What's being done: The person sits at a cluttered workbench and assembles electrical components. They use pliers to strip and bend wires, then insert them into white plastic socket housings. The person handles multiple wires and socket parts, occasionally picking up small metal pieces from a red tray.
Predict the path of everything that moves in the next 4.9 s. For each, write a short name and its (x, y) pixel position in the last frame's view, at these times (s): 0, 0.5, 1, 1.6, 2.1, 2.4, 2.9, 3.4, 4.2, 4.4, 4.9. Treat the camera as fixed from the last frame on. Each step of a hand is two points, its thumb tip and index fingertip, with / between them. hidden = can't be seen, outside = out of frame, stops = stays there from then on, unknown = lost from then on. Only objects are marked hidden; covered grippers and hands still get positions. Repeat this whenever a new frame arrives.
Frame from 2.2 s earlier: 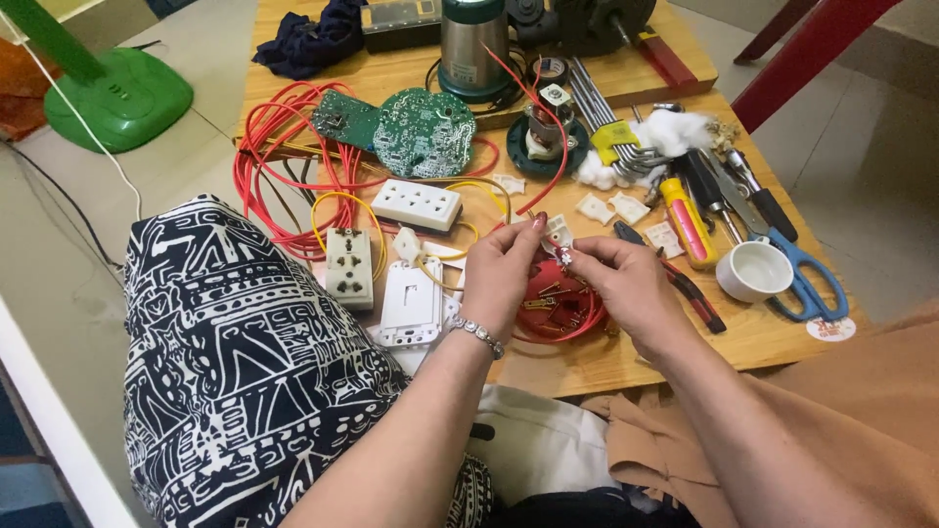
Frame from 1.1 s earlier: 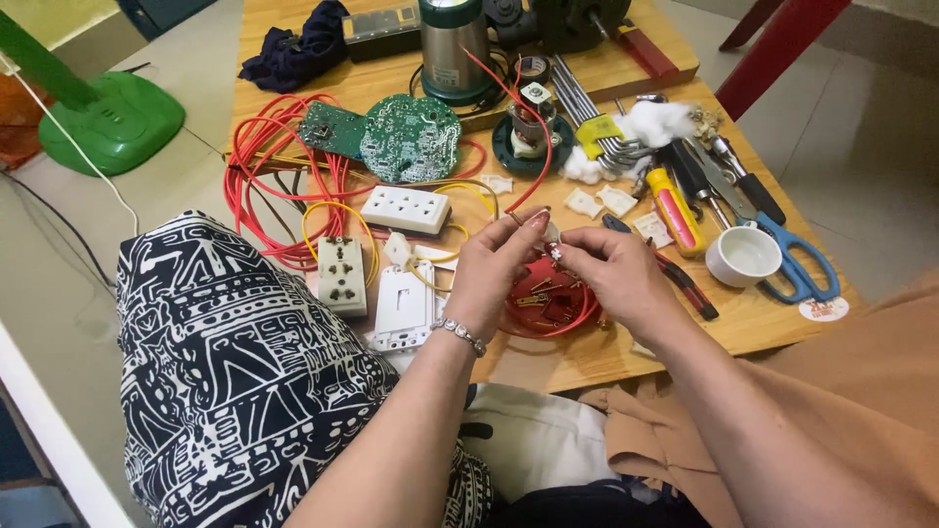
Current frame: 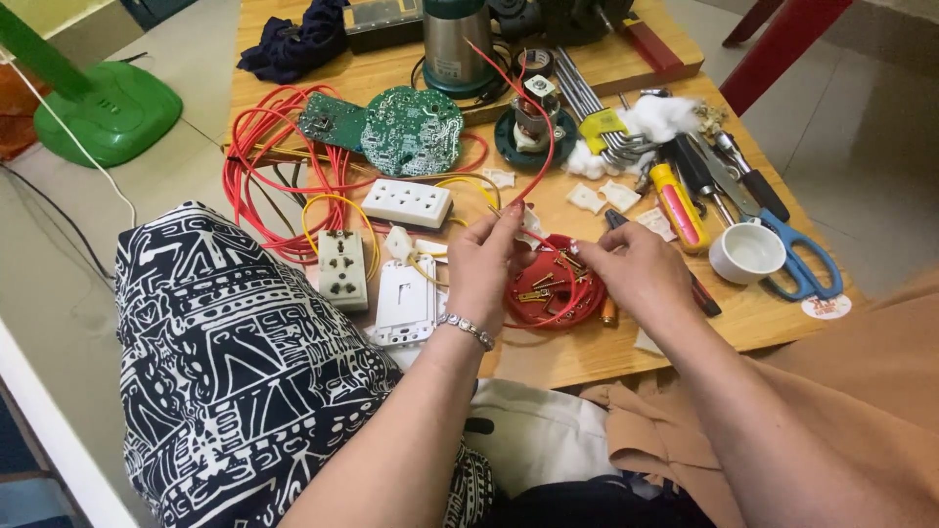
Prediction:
left hand: (520, 208)/(519, 214) (521, 213)/(519, 220) (517, 213)/(513, 224) (530, 214)/(526, 224) (530, 215)/(523, 217) (538, 216)/(529, 216) (546, 220)/(532, 206) (543, 222)/(532, 210) (550, 220)/(538, 220) (541, 214)/(531, 218) (516, 206)/(514, 224)
right hand: (579, 251)/(606, 253) (584, 231)/(605, 218) (581, 216)/(564, 211) (564, 237)/(569, 234) (568, 241)/(578, 232) (575, 229)/(570, 224) (564, 239)/(561, 235) (567, 251)/(561, 251) (565, 252)/(575, 250) (561, 251)/(568, 243) (553, 250)/(552, 238)

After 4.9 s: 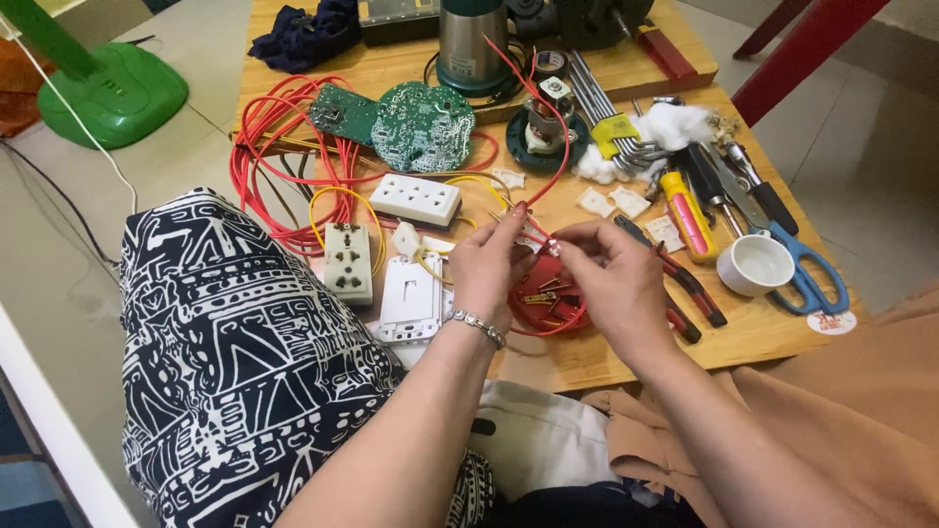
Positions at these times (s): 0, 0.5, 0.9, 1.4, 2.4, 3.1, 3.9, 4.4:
white plug housing with pins: (530, 238) (536, 236) (548, 237) (545, 238) (544, 237) (544, 238) (545, 232) (547, 230)
left hand: (526, 207)/(522, 224) (537, 211)/(530, 223) (547, 216)/(538, 227) stops
right hand: (562, 252)/(561, 240) (551, 257)/(552, 257) (552, 253)/(554, 243) (547, 256)/(553, 246) (569, 249)/(559, 250) (558, 252)/(553, 246) stops

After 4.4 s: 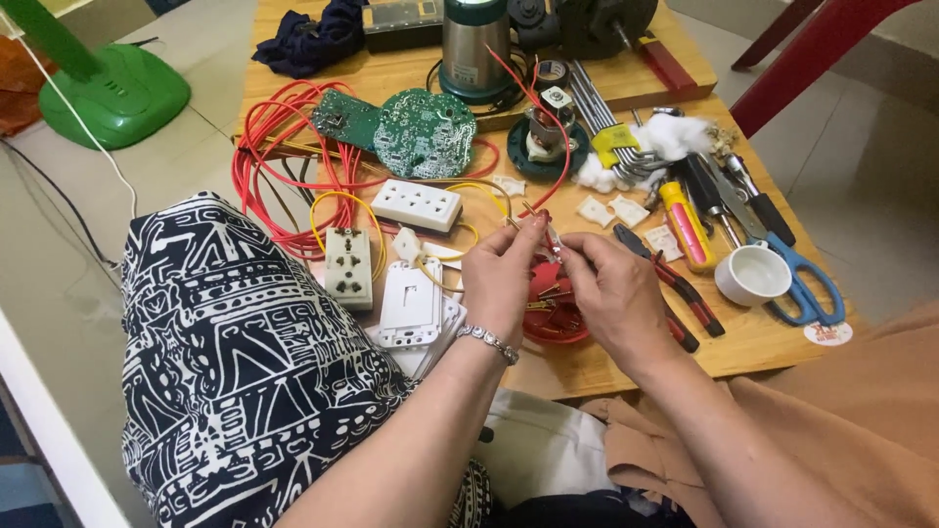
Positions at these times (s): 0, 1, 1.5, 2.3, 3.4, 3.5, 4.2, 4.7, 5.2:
white plug housing with pins: (549, 238) (556, 245) (561, 241) (559, 243) (506, 234) (500, 232) (529, 248) stops
single red wire: (560, 339) (566, 350) (567, 343) (566, 349) (531, 326) (526, 318) (543, 344) stops
left hand: (549, 220)/(542, 228) (565, 225)/(555, 229) (554, 227)/(546, 225) (547, 229)/(544, 229) (508, 206)/(502, 221) (493, 202)/(485, 215) (542, 238)/(528, 242) stops
right hand: (562, 253)/(555, 249) (564, 254)/(556, 264) (570, 245)/(564, 253) (576, 240)/(561, 257) (591, 246)/(587, 248) (599, 251)/(597, 241) (597, 264)/(588, 249) (567, 283)/(567, 277) (572, 279)/(572, 270)

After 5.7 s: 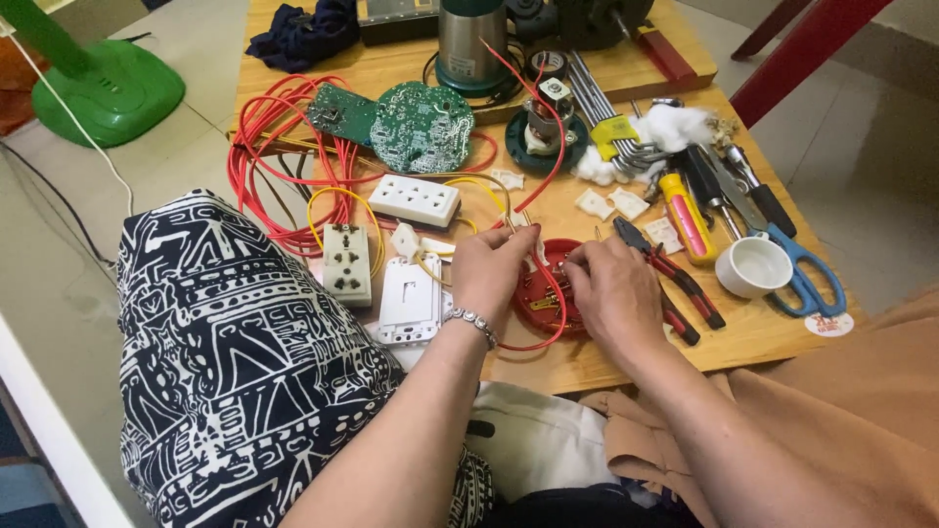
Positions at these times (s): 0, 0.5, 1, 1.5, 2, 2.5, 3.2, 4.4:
white plug housing with pins: (531, 246) (533, 246) (554, 258) (569, 269) (565, 260) (566, 262) (566, 261) (547, 242)
single red wire: (544, 345) (544, 344) (551, 355) (553, 365) (552, 361) (551, 363) (551, 362) (557, 339)
left hand: (547, 238)/(531, 240) (544, 236)/(529, 241) (567, 248)/(554, 250) (580, 261)/(569, 252) (575, 254)/(562, 252) (572, 258)/(561, 256) (572, 258)/(563, 255) (547, 226)/(534, 227)
right hand: (566, 269)/(572, 267) (591, 249)/(582, 243) (588, 247)/(582, 237) (583, 245)/(586, 236) (581, 245)/(576, 237) (580, 249)/(582, 243) (583, 248)/(581, 248) (567, 246)/(565, 246)

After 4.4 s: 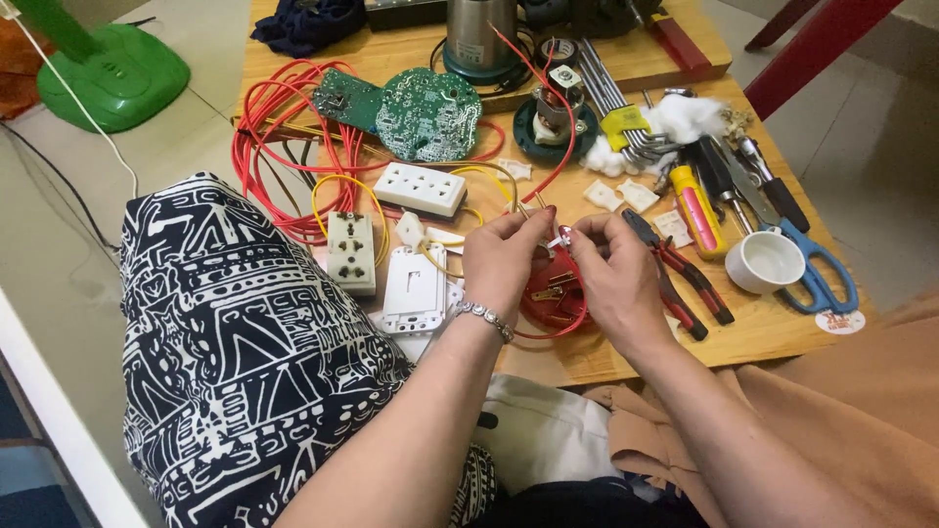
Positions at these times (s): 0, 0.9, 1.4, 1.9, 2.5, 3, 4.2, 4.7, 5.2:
white plug housing with pins: (552, 235) (549, 233) (548, 232) (546, 231) (551, 222) (556, 218) (582, 213) (586, 218) (594, 221)
left hand: (552, 218)/(539, 219) (555, 218)/(542, 217) (554, 217)/(541, 217) (557, 223)/(545, 222) (569, 227)/(540, 211) (558, 231)/(544, 197) (568, 226)/(569, 183) (568, 234)/(578, 182) (580, 246)/(594, 197)
right hand: (572, 239)/(571, 238) (573, 235)/(572, 236) (573, 234)/(574, 234) (570, 237)/(574, 236) (579, 233)/(581, 232) (601, 220)/(595, 221) (569, 238)/(574, 225) (585, 234)/(590, 236) (574, 244)/(592, 261)

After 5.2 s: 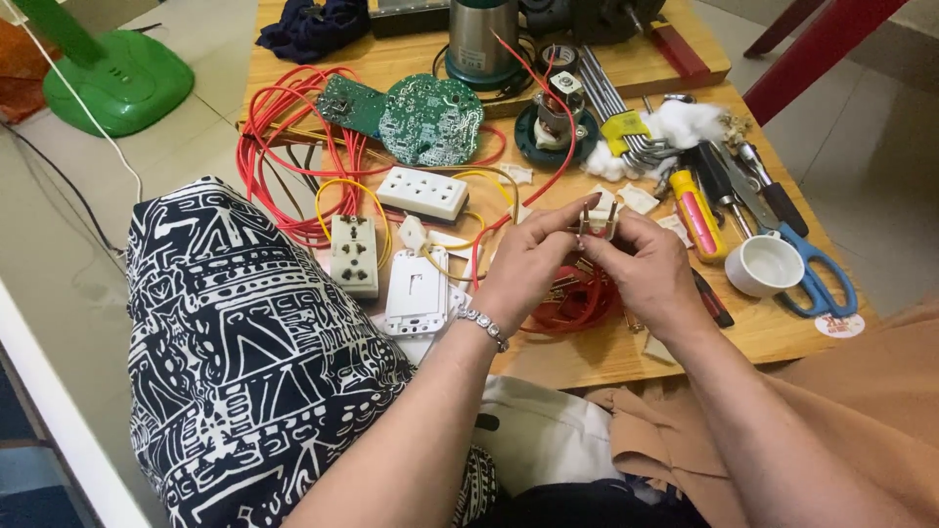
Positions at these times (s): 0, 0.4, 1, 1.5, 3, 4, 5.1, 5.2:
white plug housing with pins: (597, 223) (579, 231) (564, 229) (532, 219) (539, 228) (538, 230) (504, 219) (504, 220)
single red wire: (566, 326) (561, 336) (559, 336) (553, 322) (556, 326) (555, 328) (543, 291) (543, 292)
red and black pliers: (706, 295) (706, 295) (706, 295) (637, 234) (619, 249) stops
small white plug cover: (638, 198) (638, 198) (638, 198) (638, 198) (638, 198) (605, 214) (573, 207) (572, 205)
left hand: (583, 248)/(597, 199) (567, 223)/(570, 206) (582, 229)/(566, 227) (546, 224)/(536, 222) (555, 233)/(538, 229) (551, 234)/(537, 232) (518, 225)/(504, 226) (516, 226)/(504, 225)
right hand: (577, 246)/(594, 263) (568, 251)/(572, 252) (571, 242)/(565, 249) (620, 253)/(640, 230) (648, 236)/(635, 197) (629, 247)/(630, 210) (624, 250)/(585, 214) (624, 248)/(580, 216)

